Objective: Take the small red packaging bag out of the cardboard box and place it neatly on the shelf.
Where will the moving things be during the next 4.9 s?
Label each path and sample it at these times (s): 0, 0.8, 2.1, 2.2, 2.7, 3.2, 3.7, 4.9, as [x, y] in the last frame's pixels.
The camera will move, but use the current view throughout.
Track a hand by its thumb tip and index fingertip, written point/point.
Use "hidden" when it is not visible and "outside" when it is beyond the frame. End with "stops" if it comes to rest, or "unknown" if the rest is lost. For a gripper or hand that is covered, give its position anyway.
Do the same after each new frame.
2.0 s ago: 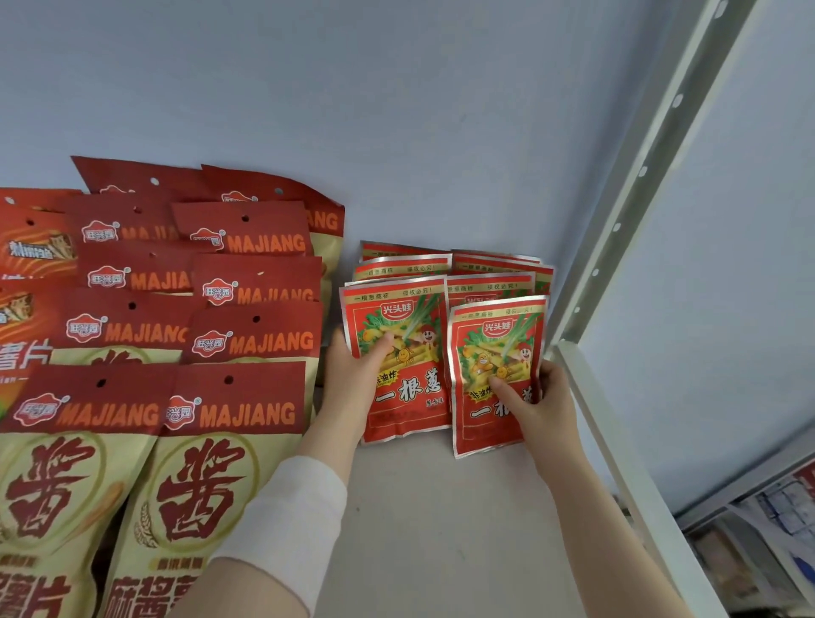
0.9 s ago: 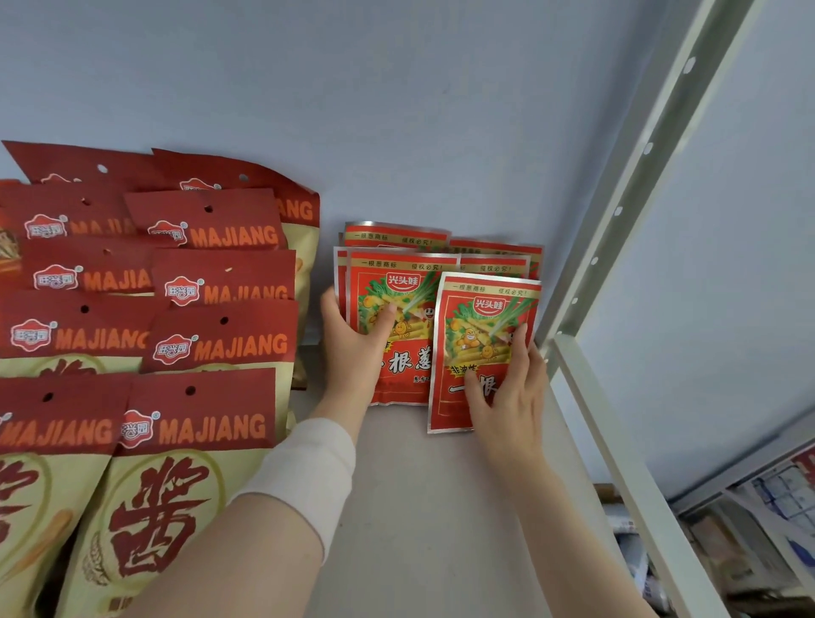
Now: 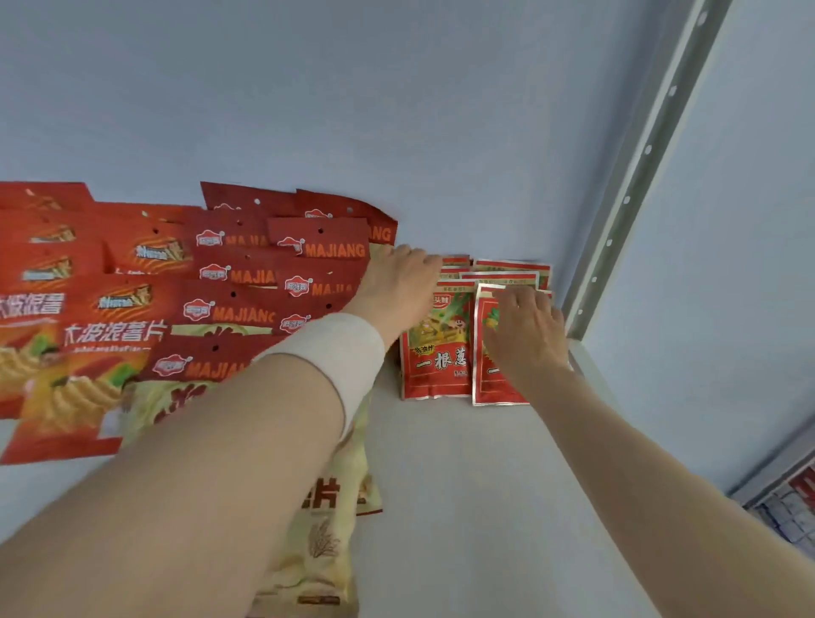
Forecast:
cream and maroon Majiang chip bag: [172, 401] [186, 457] [199, 363] [202, 358] [210, 344] [216, 346] [209, 352] [200, 363]
cream and maroon Majiang chip bag: [316, 491] [309, 463] [344, 390] [337, 390] [327, 371] [336, 366] [337, 366] [256, 400]
left hand: [434, 280]/[435, 255] [196, 441]/[151, 396] [207, 374]/[155, 337] [211, 370]/[152, 332] [225, 362]/[146, 321] [229, 362]/[155, 320] [224, 362]/[174, 314] [2, 352]/outside
right hand: [486, 314]/[498, 281] [258, 506]/[366, 455] [320, 437]/[376, 400] [313, 435]/[374, 393] [296, 422]/[359, 380] [278, 459]/[367, 387] [278, 455]/[373, 392] [55, 409]/[120, 344]

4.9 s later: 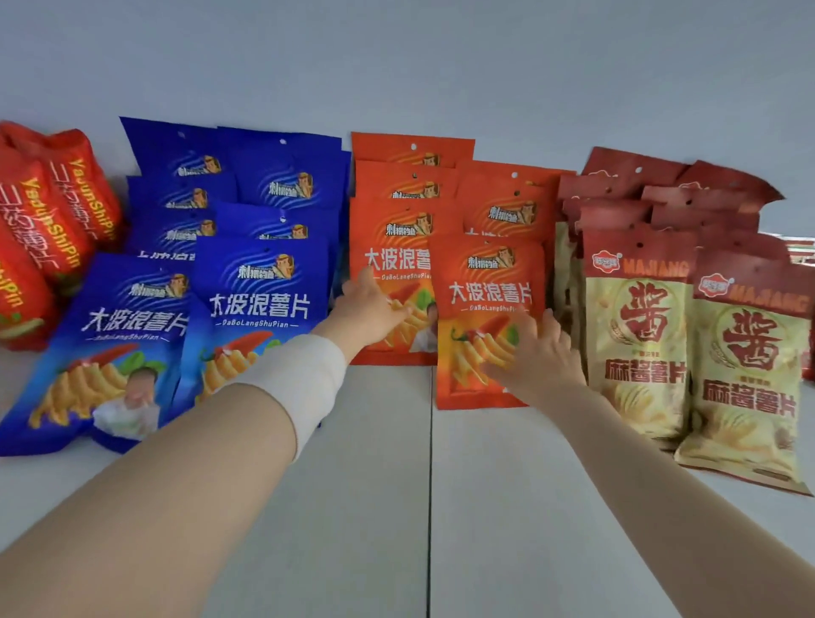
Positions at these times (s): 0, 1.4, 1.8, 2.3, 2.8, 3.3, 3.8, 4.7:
orange wavy chip bag: [397, 280] [397, 249] [402, 249] [397, 266] [384, 267] stops
orange wavy chip bag: [490, 319] [505, 260] [509, 259] [493, 275] [490, 301] stops
blue wavy chip bag: [108, 350] [108, 350] [108, 350] [108, 350] [108, 350] [108, 350] [150, 343] [151, 263]
blue wavy chip bag: [255, 325] [255, 325] [255, 325] [255, 325] [255, 325] [255, 325] [294, 312] [303, 260]
left hand: [411, 304]/[375, 269] [407, 259]/[344, 228] [408, 257]/[356, 230] [411, 264]/[390, 227] [180, 290]/[186, 260] [126, 327]/[75, 287] [123, 292]/[107, 274] [113, 221]/[85, 205]
right hand: [477, 361]/[515, 305] [482, 338]/[550, 292] [484, 332]/[545, 289] [482, 334]/[540, 288] [289, 316]/[310, 281] [220, 354]/[310, 305] [280, 331]/[332, 321] [283, 295]/[337, 269]

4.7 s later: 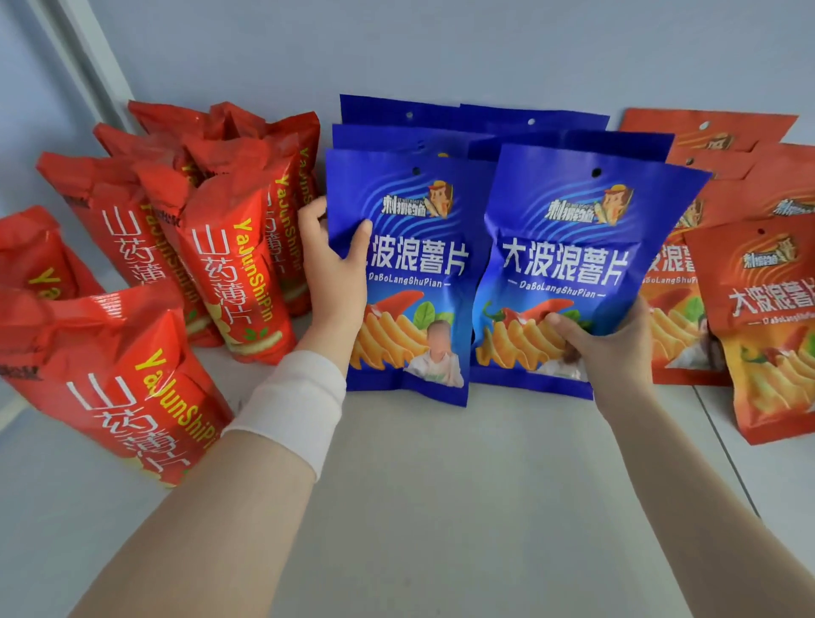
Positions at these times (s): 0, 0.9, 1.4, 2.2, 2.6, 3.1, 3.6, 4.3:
blue wavy chip bag: [405, 274] [406, 267] [402, 276] [404, 293] stops
blue wavy chip bag: [569, 271] [552, 282] [550, 281] [541, 305] stops
red yam chip bag: [36, 274] [36, 274] [36, 274] [36, 274] [36, 274] [36, 274] [36, 274] [88, 304]
red yam chip bag: [115, 389] [115, 389] [115, 389] [115, 389] [115, 389] [115, 389] [115, 389] [203, 318]
left hand: [361, 224]/[336, 207] [373, 228]/[336, 210] [432, 299]/[386, 252] [433, 298]/[427, 260] [424, 231]/[433, 181] outside outside [61, 285]/[27, 220]
right hand: [546, 313]/[602, 281] [453, 326]/[531, 294] [459, 333]/[530, 289] [509, 319]/[540, 277] [466, 339]/[514, 269] [235, 393]/[311, 285] [131, 476]/[243, 364] [199, 355]/[273, 302]

